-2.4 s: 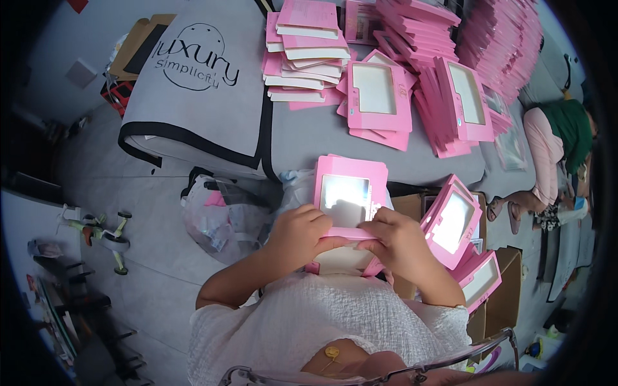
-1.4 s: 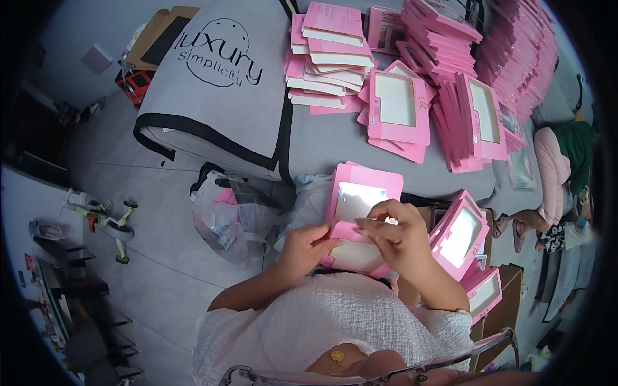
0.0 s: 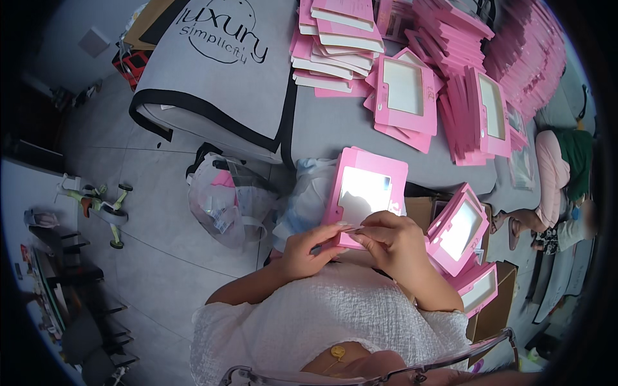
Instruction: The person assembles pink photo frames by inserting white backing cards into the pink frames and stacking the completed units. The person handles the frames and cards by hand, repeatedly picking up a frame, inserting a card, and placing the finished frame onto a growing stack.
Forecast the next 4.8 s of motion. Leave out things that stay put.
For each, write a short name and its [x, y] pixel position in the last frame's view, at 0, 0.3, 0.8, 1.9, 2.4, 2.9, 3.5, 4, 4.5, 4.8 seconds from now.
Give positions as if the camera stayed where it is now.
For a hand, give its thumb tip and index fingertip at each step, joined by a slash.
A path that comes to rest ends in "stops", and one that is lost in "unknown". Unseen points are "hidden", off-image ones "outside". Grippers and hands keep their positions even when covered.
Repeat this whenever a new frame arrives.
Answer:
pink window box: [355, 253] [366, 249] [376, 245] [417, 71] stops
pink window box: [367, 193] [367, 193] [367, 193] [365, 201] [365, 211] [361, 223] [367, 236] [366, 243] [366, 247] [369, 250]
left hand: [342, 250]/[342, 225] [342, 247]/[346, 231] [340, 240]/[344, 227] [338, 193]/[332, 173] [336, 191]/[328, 163] [338, 191]/[335, 183] [342, 221]/[339, 212] [353, 238]/[357, 213] [352, 242]/[352, 223] [351, 240]/[354, 225]
right hand: [359, 242]/[359, 234] [381, 245]/[379, 237] [406, 225]/[408, 202] [403, 194]/[412, 178] [404, 198]/[406, 179] [405, 196]/[397, 190] [378, 206]/[368, 192] [373, 226]/[373, 194] [389, 247]/[394, 231] [372, 243]/[369, 229]

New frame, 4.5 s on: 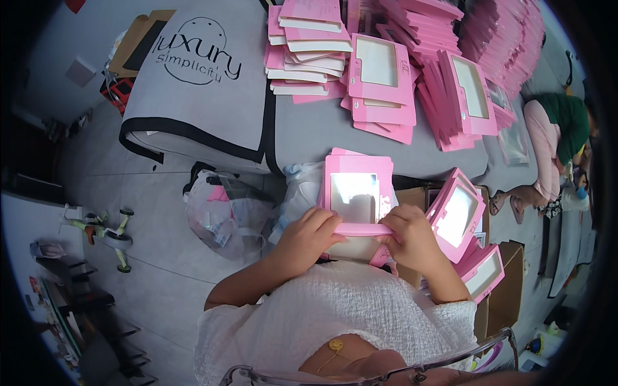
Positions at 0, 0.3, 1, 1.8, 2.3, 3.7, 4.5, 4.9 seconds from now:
pink window box: [355, 244] [358, 246] [356, 243] [355, 250] [365, 246] [379, 123] [383, 64] [383, 64]
left hand: [341, 240]/[338, 221] [340, 238]/[341, 223] [335, 240]/[333, 219] [343, 246]/[347, 227] [334, 241]/[336, 227] [309, 171]/[304, 153] [327, 190]/[321, 173] [324, 196]/[320, 174]
right hand: [380, 241]/[383, 225] [360, 240]/[356, 225] [351, 232]/[351, 223] [358, 236]/[368, 229] [407, 236]/[406, 230] [409, 137]/[413, 123] [398, 184]/[399, 166] [395, 187]/[391, 176]

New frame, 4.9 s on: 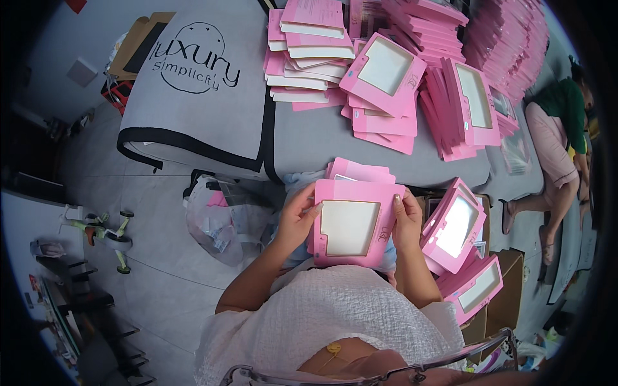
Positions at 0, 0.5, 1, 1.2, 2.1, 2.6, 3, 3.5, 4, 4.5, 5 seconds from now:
pink window box: [354, 225] [355, 244] [348, 256] [346, 252] [361, 256] [362, 259] [360, 258] [372, 252] [395, 246] [400, 247] [402, 238]
left hand: [322, 207]/[319, 184] [336, 224]/[336, 208] [345, 245]/[345, 218] [341, 244]/[338, 220] [351, 248]/[349, 221] [363, 246]/[358, 227] [359, 244]/[342, 235] [359, 237]/[338, 233] [359, 227]/[370, 209] [367, 234]/[365, 223] [364, 220]/[357, 206]
right hand: [395, 198]/[391, 187] [358, 203]/[356, 199] [357, 218]/[355, 207] [376, 242]/[378, 210] [381, 224]/[371, 218] [373, 224]/[375, 211] [386, 248]/[388, 220] [414, 227]/[412, 213] [404, 228]/[396, 227] [395, 240]/[402, 227] [404, 244]/[409, 231]

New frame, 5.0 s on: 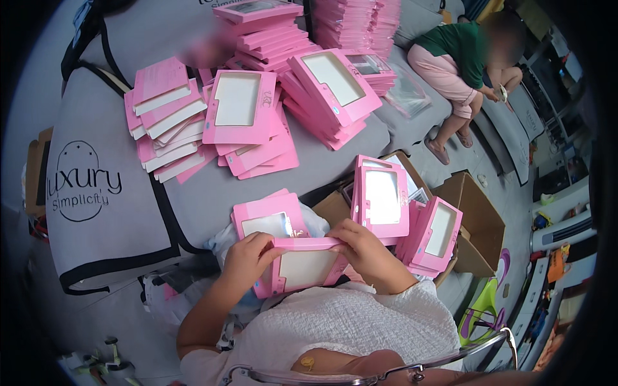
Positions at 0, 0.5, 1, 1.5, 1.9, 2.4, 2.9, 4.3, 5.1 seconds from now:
pink window box: [304, 264] [312, 264] [325, 258] [330, 255] [331, 258] [332, 264] [335, 264] [225, 102] [225, 102]
pink window box: [269, 223] [269, 223] [269, 223] [269, 223] [269, 223] [269, 223] [269, 223] [273, 238] [287, 238]
left hand: [283, 251]/[270, 242] [299, 247]/[298, 227] [301, 251]/[305, 231] [308, 252]/[313, 232] [301, 255]/[303, 242] [301, 261]/[301, 249] [302, 264]/[304, 254] [244, 239]/[229, 219] [223, 302]/[227, 301]
right hand: [332, 249]/[330, 236] [323, 251]/[319, 239] [328, 254]/[328, 237] [333, 246]/[335, 241] [343, 257]/[340, 250] [361, 257]/[367, 255] [367, 255]/[364, 249] [289, 223]/[298, 201] [311, 228]/[315, 194]

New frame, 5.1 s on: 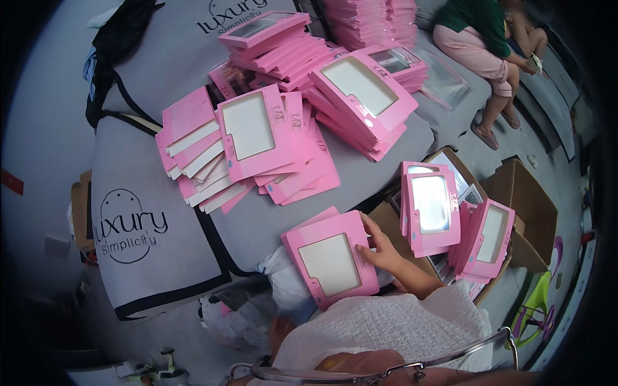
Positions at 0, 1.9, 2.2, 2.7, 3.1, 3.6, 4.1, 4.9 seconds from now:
pink window box: [332, 262] [350, 273] [349, 279] [349, 284] [357, 287] [361, 282] [368, 278] [379, 283]
left hand: [277, 318]/[280, 317] [324, 252]/[322, 249] [328, 263]/[326, 254] [342, 277]/[335, 260] [339, 280]/[334, 273] [343, 276]/[334, 272] [351, 263]/[349, 250] [356, 269]/[356, 257]
right hand: [358, 247]/[360, 211] [370, 233]/[363, 220] [361, 243]/[344, 235] [353, 253]/[340, 236] [381, 281]/[382, 264] [393, 258]/[391, 242] [378, 263]/[374, 249] [418, 269]/[431, 269]

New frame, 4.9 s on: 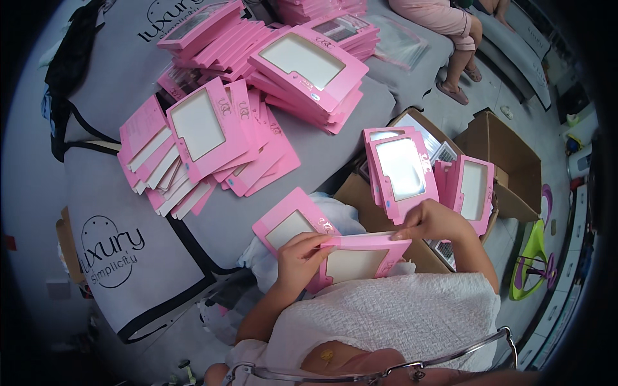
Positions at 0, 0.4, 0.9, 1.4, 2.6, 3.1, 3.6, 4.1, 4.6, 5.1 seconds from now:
pink window box: [356, 261] [358, 254] [336, 246] [212, 143] [191, 126] stops
pink window box: [292, 227] [292, 227] [292, 227] [302, 243] [301, 262] [293, 279] [297, 284] [306, 286] [307, 287] [294, 291]
left hand: [331, 249]/[328, 237] [334, 250]/[331, 239] [308, 248]/[296, 226] [194, 190]/[184, 173] [271, 265]/[263, 255] [280, 268]/[258, 257] [292, 278]/[274, 265] [291, 284]/[283, 283] [291, 292]/[284, 286] [283, 290]/[273, 283]
right hand: [396, 239]/[411, 238] [395, 222]/[392, 218] [372, 260]/[365, 240] [318, 208]/[318, 188] [315, 213]/[315, 218] [275, 245]/[271, 244] [279, 256]/[267, 246] [322, 264]/[316, 253] [342, 256]/[327, 247] [293, 283]/[276, 277]

